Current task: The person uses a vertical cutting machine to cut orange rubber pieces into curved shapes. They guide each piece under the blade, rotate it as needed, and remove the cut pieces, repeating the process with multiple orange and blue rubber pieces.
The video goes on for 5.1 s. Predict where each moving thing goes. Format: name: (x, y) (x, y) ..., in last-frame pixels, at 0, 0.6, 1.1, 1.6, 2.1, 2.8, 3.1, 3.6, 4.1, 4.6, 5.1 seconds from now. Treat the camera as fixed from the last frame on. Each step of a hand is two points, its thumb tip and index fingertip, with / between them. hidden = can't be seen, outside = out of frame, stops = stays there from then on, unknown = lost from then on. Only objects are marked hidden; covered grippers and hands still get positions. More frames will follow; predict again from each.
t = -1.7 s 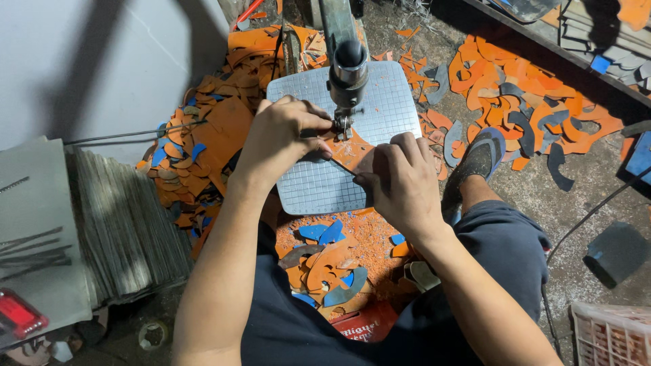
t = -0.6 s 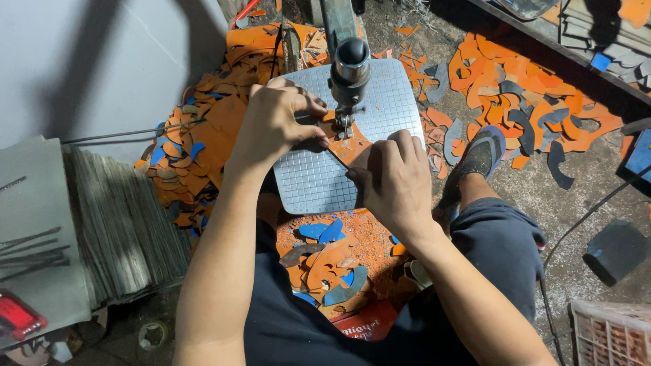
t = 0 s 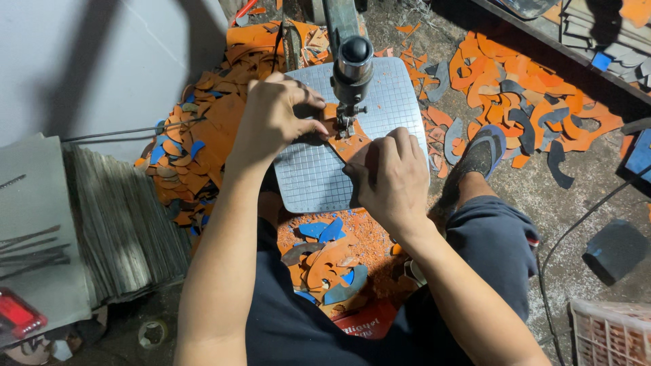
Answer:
curved orange rubber piece: (351, 145) (355, 151) (355, 149) (353, 149) (354, 148) (354, 148) (353, 148) (354, 148) (352, 149) (356, 151) (365, 155)
left hand: (329, 130)/(317, 105) (366, 173)/(317, 116) (365, 171)/(322, 119) (358, 171)/(325, 121) (357, 171)/(331, 120) (353, 168)/(329, 111) (352, 169)/(330, 120) (344, 173)/(323, 76) (346, 170)/(327, 74) (354, 176)/(326, 93) (362, 194)/(315, 112)
right hand: (348, 169)/(376, 153) (379, 183)/(398, 166) (373, 177)/(394, 166) (366, 177)/(387, 170) (365, 175)/(386, 169) (365, 172)/(380, 170) (363, 173)/(380, 170) (362, 176)/(380, 169) (367, 174)/(384, 168) (377, 179)/(393, 166) (410, 173)/(412, 160)

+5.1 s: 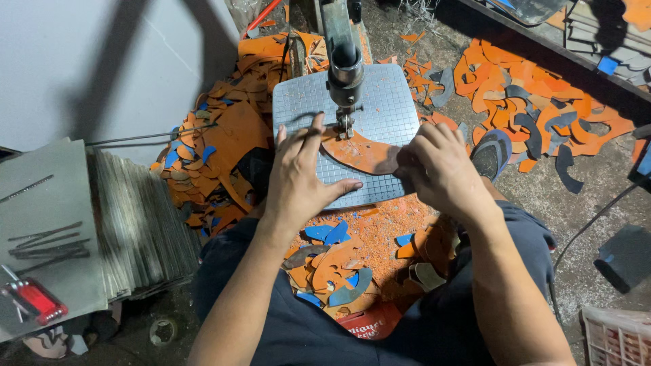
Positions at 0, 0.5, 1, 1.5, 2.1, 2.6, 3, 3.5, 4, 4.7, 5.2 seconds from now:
curved orange rubber piece: (363, 155) (361, 172) (353, 174) (337, 153) (337, 150) (335, 147) (335, 147) (335, 145) stops
left hand: (361, 191)/(316, 114) (364, 190)/(323, 122) (335, 195)/(323, 162) (313, 164)/(305, 134) (312, 159)/(305, 133) (308, 151)/(308, 121) (309, 150)/(308, 121) (311, 151)/(309, 122) (313, 154)/(304, 132) (317, 156)/(306, 138) (323, 161)/(306, 148)
right hand: (406, 171)/(408, 159) (407, 187)/(410, 168) (393, 180)/(391, 153) (374, 167)/(375, 143) (373, 161)/(374, 140) (369, 163)/(372, 141) (368, 159)/(372, 143) (367, 159)/(372, 140) (370, 152)/(374, 128) (367, 151)/(369, 128) (365, 153)/(373, 120)

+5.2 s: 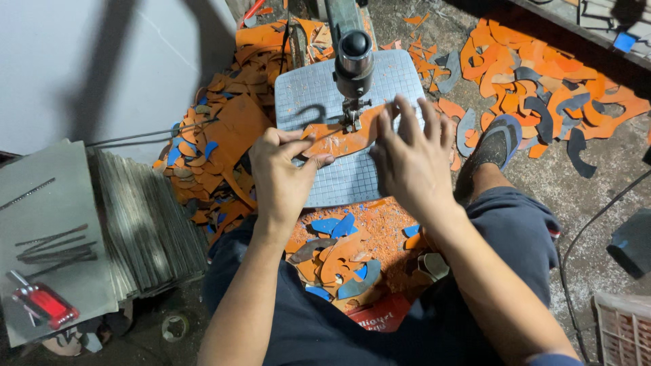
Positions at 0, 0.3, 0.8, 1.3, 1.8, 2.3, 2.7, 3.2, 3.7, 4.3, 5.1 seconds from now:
left hand: (331, 157)/(312, 143) (334, 160)/(312, 145) (343, 161)/(318, 148) (351, 161)/(324, 154) (354, 162)/(330, 156) (331, 177)/(316, 137) (347, 179)/(328, 143) (352, 176)/(330, 144) (354, 175)/(333, 145) (356, 172)/(338, 147) (361, 168)/(342, 148)
right hand: (374, 147)/(382, 111) (358, 174)/(381, 130) (363, 161)/(382, 119) (368, 147)/(380, 108) (374, 135)/(377, 94) (361, 166)/(377, 124) (358, 163)/(376, 119) (359, 159)/(376, 114) (366, 152)/(375, 111) (367, 152)/(373, 115) (372, 149)/(373, 113)

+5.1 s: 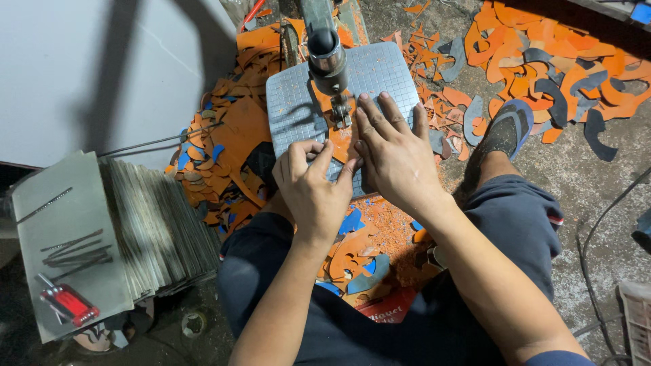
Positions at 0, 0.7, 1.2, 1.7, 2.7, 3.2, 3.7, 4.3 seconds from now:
curved orange rubber piece: (341, 130) (339, 123) (341, 123) (346, 120) (372, 77) (375, 77) (370, 76) (381, 90)
small orange rubber offcut: hidden hidden hidden hidden (319, 115) (317, 108) (323, 108) (211, 54)
left hand: (352, 164)/(332, 145) (320, 137)/(314, 117) (293, 122)/(321, 100) (300, 123)/(327, 102) (313, 114)/(307, 111) (307, 106)/(298, 107) (323, 116)/(316, 106) (213, 109)/(179, 85)
right hand: (363, 144)/(362, 109) (359, 144)/(362, 105) (346, 159)/(364, 110) (346, 162)/(365, 117) (384, 139)/(392, 100) (387, 138)/(394, 102) (383, 138)/(392, 99) (398, 146)/(407, 115)

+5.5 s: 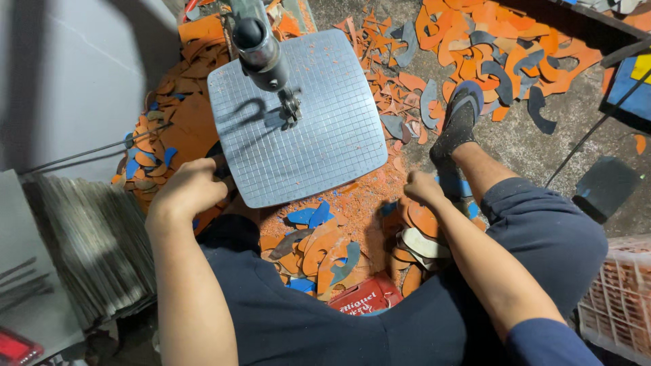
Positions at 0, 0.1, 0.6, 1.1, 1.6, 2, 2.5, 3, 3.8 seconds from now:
curved orange rubber piece: hidden hidden hidden (460, 129) (343, 161) (311, 169) (317, 174) (313, 154) (317, 145)
left hand: (218, 189)/(215, 177) (218, 188)/(216, 172) (225, 183)/(222, 167) (211, 136)/(195, 118) (266, 158)/(273, 156) (251, 183)/(276, 170) (280, 186)/(281, 166) (292, 179)/(273, 138) (293, 163)/(279, 131)
right hand: (403, 189)/(408, 181) (405, 200)/(413, 184) (398, 214)/(412, 195) (486, 125)/(492, 90) (357, 168)/(346, 157) (317, 194)/(302, 167) (342, 189)/(323, 140) (334, 175)/(330, 133) (345, 162)/(334, 128)

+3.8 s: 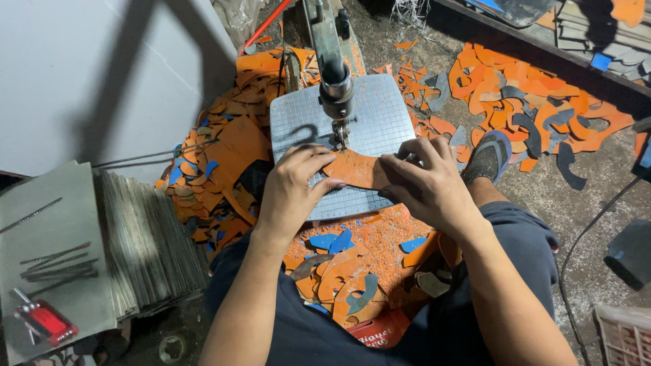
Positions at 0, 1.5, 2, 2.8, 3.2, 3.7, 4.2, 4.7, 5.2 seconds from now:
curved orange rubber piece: (364, 171) (364, 169) (363, 167) (360, 164) (359, 164) (356, 162) (354, 162) (351, 160) (350, 157)
left hand: (341, 184)/(332, 155) (339, 177)/(333, 151) (339, 173)/(333, 146) (335, 166)/(330, 140) (333, 162)/(322, 137) (329, 157)/(324, 136) (324, 147)/(323, 131) (322, 145)/(319, 122) (328, 146)/(317, 118)
right hand: (388, 189)/(382, 157) (383, 186)/(382, 155) (379, 185)/(384, 155) (373, 185)/(384, 155) (370, 184)/(382, 155) (363, 184)/(378, 158) (358, 185)/(375, 164) (355, 181)/(372, 161) (352, 179)/(370, 159)

